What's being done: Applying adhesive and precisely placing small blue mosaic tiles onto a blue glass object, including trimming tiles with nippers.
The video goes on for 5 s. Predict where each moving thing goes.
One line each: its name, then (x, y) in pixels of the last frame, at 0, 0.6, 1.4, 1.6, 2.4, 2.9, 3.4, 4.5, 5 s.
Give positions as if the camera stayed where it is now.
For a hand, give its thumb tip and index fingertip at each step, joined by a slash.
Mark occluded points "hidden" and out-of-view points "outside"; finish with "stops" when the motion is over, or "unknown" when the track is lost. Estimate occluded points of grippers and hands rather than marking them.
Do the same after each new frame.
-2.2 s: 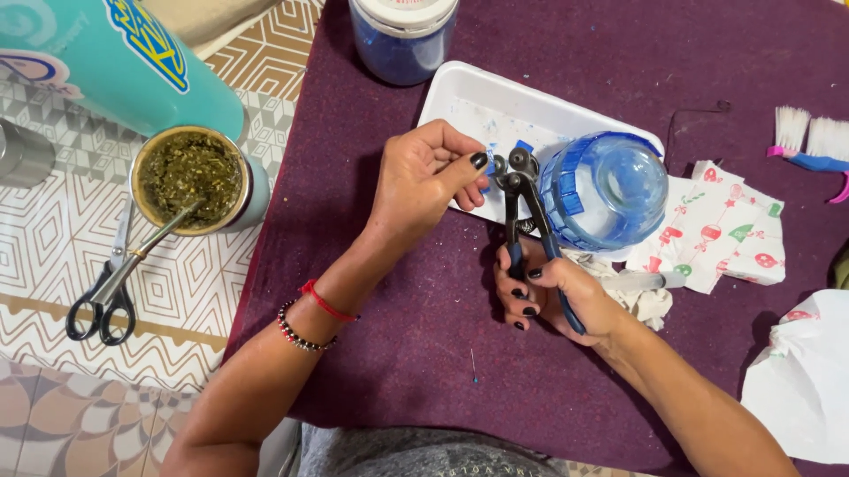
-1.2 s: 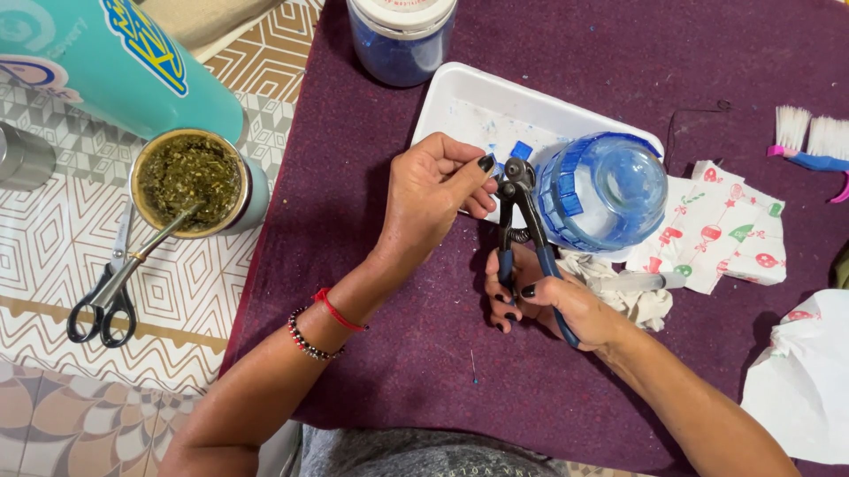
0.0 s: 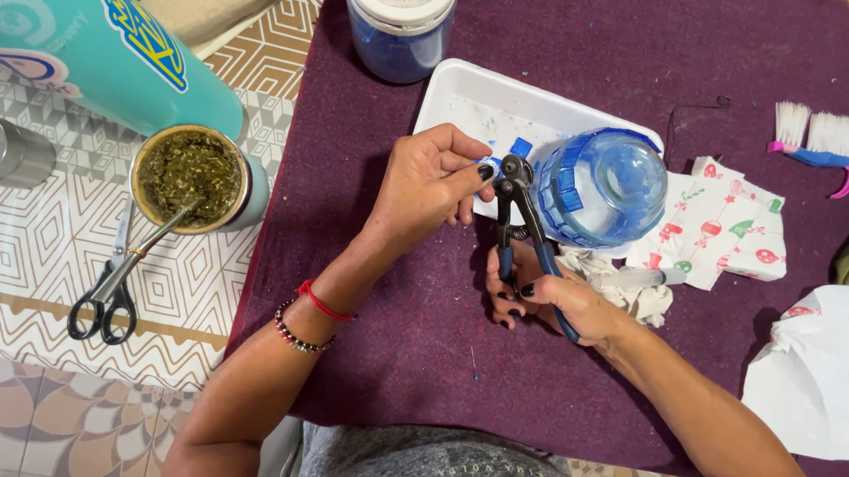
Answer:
left hand: (485, 173)/(489, 157) (483, 172)/(489, 157) (486, 167)/(488, 133) (490, 171)/(494, 153) (489, 182)/(496, 166) (489, 183)/(497, 167) (490, 181)/(499, 163) (481, 169)/(497, 153) (482, 173)/(495, 154)

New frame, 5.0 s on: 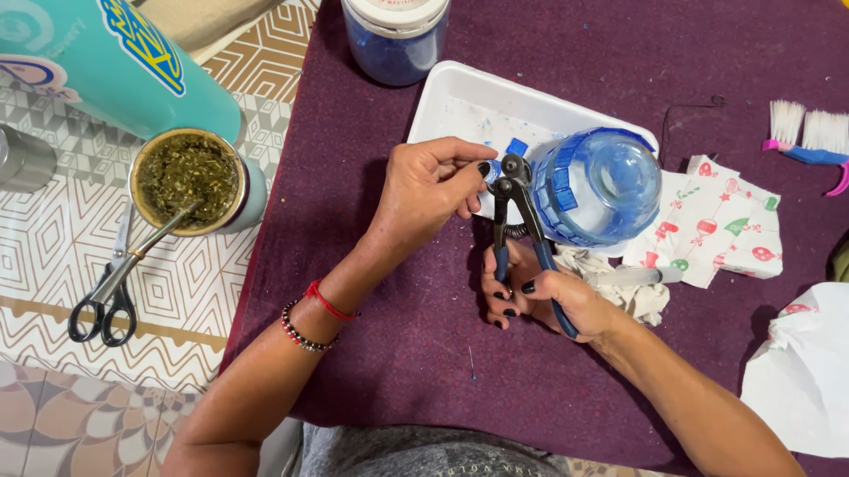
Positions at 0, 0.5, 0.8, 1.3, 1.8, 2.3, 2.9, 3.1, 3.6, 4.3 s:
black tile nippers with dark blue handles: (519, 224) (517, 226) (519, 224) (508, 248) (463, 265) (488, 268) (471, 304) stops
small blue mosaic tile: (494, 170) (492, 173) (493, 172) (482, 134) (486, 152) (532, 214) (561, 237) (573, 227) (572, 217) (575, 216)
left hand: (477, 174)/(490, 156) (475, 175)/(491, 158) (476, 173)/(491, 159) (447, 151)/(481, 123) (481, 152)/(482, 145) (525, 220)/(536, 186) (548, 237)/(566, 182) (539, 217)/(541, 164) (533, 222)/(553, 168) (534, 224)/(555, 171)
right hand: (524, 299)/(480, 270) (520, 302)/(481, 273) (516, 298)/(483, 271) (512, 312)/(492, 307) (469, 310)/(486, 242) (470, 315)/(495, 280) (571, 245)/(570, 241) (585, 234)/(587, 230) (589, 220)/(589, 214) (583, 221)/(596, 207)

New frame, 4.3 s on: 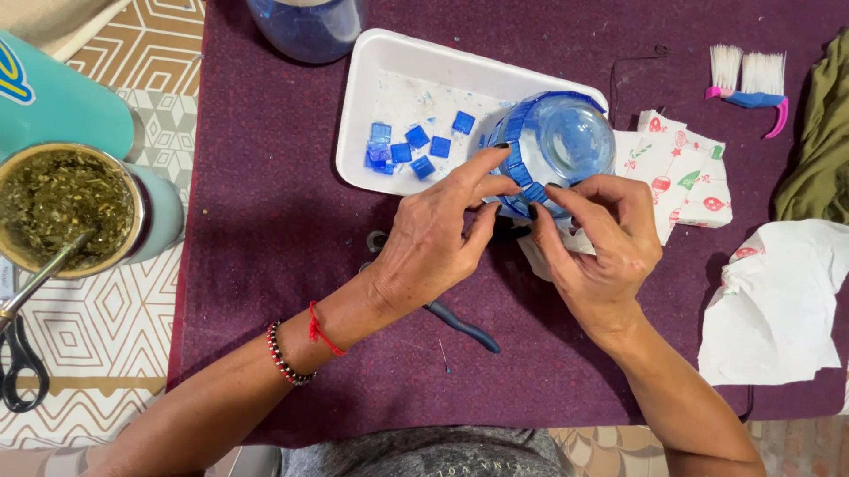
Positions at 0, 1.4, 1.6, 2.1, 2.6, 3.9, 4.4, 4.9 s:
black tile nippers with dark blue handles: (434, 302) (434, 302) (434, 302) (434, 302) (423, 269) (473, 216) (464, 220) (461, 222)
small blue mosaic tile: (535, 193) (535, 195) (535, 196) (522, 223) (466, 155) (428, 158) stops
left hand: (492, 205)/(508, 147) (481, 199)/(502, 144) (484, 199)/(503, 148) (507, 223)/(541, 179) (463, 167)/(456, 151) (419, 164)/(425, 147) stops
right hand: (543, 197)/(555, 182) (546, 200)/(550, 185) (545, 201)/(553, 184) (537, 219)/(539, 212) (456, 352)/(464, 255) (489, 295)/(455, 267) (484, 300)/(447, 274) (486, 300)/(446, 269)

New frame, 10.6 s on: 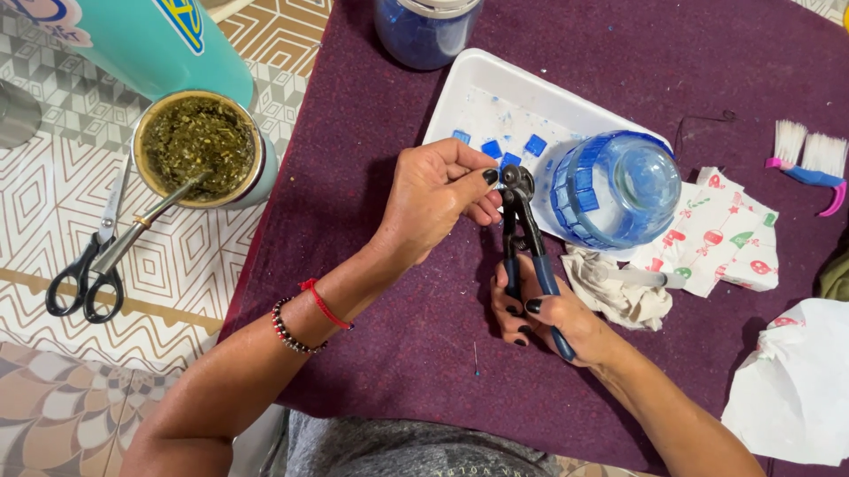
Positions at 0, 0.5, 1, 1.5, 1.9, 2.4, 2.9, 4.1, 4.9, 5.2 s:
right hand: (523, 309)/(489, 282) (535, 305)/(491, 280) (527, 312)/(483, 280) (524, 306)/(494, 286) (533, 305)/(489, 279) (528, 307)/(487, 282) (523, 310)/(486, 282) (547, 305)/(499, 275) (534, 308)/(494, 282) (544, 309)/(492, 276)

